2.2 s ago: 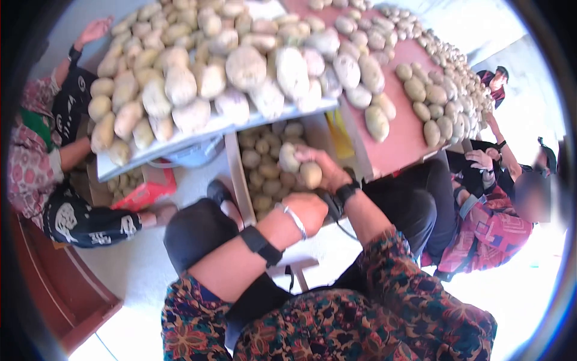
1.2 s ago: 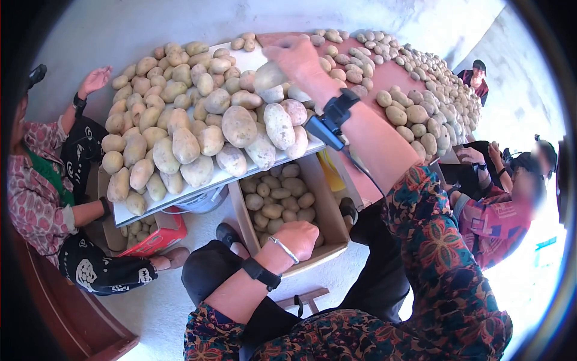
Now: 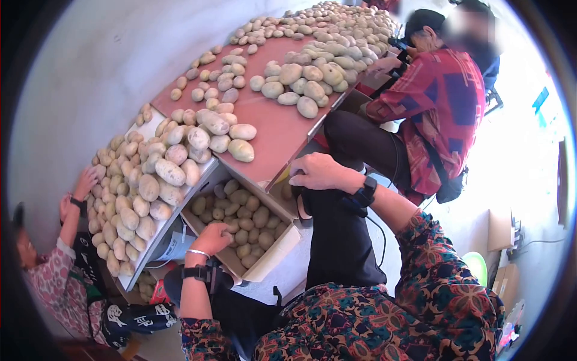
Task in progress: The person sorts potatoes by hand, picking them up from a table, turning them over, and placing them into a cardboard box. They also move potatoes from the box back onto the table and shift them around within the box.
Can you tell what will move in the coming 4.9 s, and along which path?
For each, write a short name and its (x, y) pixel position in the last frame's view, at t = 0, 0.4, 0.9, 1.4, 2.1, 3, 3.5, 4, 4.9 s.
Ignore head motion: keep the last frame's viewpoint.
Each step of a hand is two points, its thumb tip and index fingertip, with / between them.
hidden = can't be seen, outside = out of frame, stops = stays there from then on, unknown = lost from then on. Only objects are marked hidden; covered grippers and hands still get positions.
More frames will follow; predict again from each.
left hand: (229, 240)/(229, 232) (190, 252)/(185, 251) (192, 251)/(184, 254) (187, 251)/(179, 256) (180, 248)/(174, 256) stops
right hand: (295, 182)/(297, 176) (309, 157)/(305, 155) (314, 192)/(314, 180) (306, 185)/(308, 176) stops

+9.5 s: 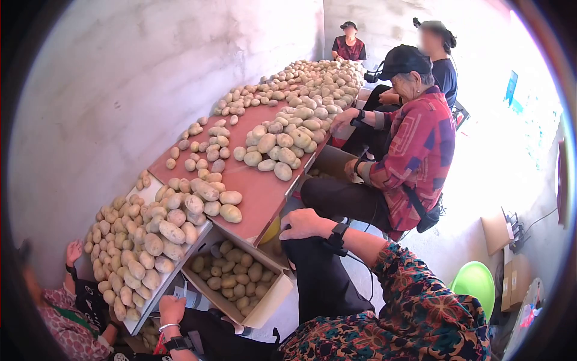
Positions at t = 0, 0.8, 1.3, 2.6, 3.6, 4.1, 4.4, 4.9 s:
right hand: (282, 239)/(286, 230) (282, 239)/(286, 230) (283, 239)/(286, 231) (285, 239)/(286, 230) (200, 272)/(200, 267) (204, 291)/(203, 290) unknown

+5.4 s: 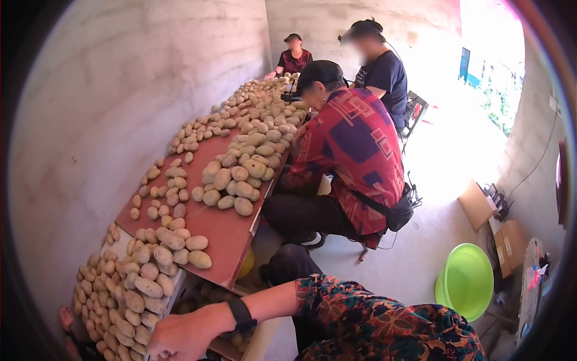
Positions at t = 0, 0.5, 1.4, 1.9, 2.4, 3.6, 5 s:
left hand: (175, 350)/(169, 348) (211, 331)/(210, 335) (239, 299)/(231, 295) (233, 310)/(229, 305) (216, 309)/(213, 301) (208, 320)/(207, 319) (225, 315)/(216, 315)
right hand: outside/(169, 358) (172, 286)/(174, 289) (180, 252)/(184, 262) (180, 254)/(185, 264) (181, 235)/(180, 242) (187, 221)/(184, 228) (181, 235)/(180, 244)

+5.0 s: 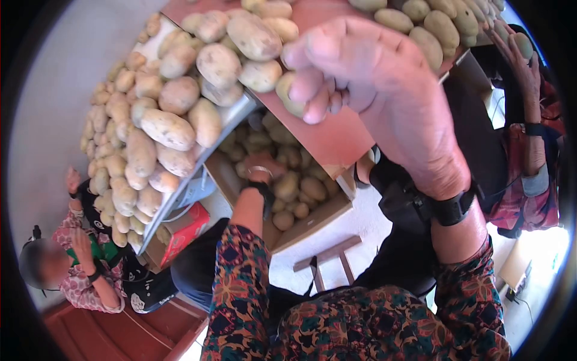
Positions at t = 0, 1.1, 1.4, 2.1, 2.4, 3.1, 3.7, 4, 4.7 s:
small pinkish-brown potato: hidden (164, 32) (148, 47) hidden hidden hidden hidden hidden hidden
left hand: (281, 170)/(268, 161) (162, 10)/(164, 18) (148, 28)/(147, 34) (146, 51)/(150, 46) (269, 162)/(271, 153) (287, 196)/(286, 169) (292, 188)/(277, 181) (300, 195)/(291, 188) (307, 198)/(299, 197)
right hand: (319, 36)/(292, 64) (315, 3)/(291, 27) (315, 5)/(291, 30) (286, 11)/(276, 38) (287, 4)/(267, 36) (253, 37)/(257, 84) (244, 71)/(253, 107) (240, 69)/(248, 105) (269, 18)/(258, 44)

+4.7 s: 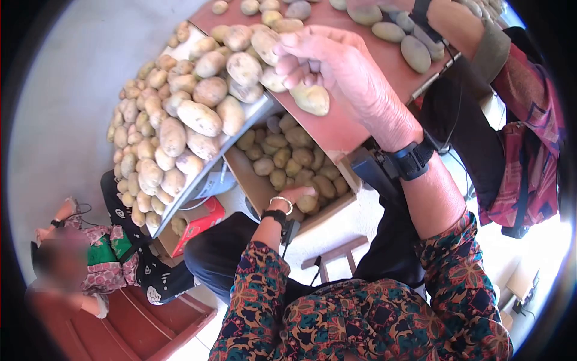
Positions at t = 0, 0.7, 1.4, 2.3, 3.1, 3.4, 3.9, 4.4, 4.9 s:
large yellow-green potato: (307, 201) (218, 141) (209, 150) (195, 161) (175, 104) (188, 60) (175, 78) (195, 85) (209, 96)
knobbly beige potato: hidden (231, 104) (218, 91) hidden hidden hidden hidden hidden hidden
left hand: (317, 193)/(310, 193) (202, 148)/(224, 112) (198, 147)/(216, 128) (182, 158)/(197, 143) (182, 158)/(214, 135) (200, 160)/(216, 141) (192, 159)/(202, 142) (199, 152)/(209, 136) (205, 149)/(215, 133)
right hand: (287, 40)/(279, 57) (244, 91)/(245, 80) (213, 91)/(225, 69) (144, 89)/(140, 80) (158, 99)/(179, 83) (179, 61)/(195, 36) (184, 89)/(169, 56) (209, 98)/(182, 68) (226, 108)/(192, 70)

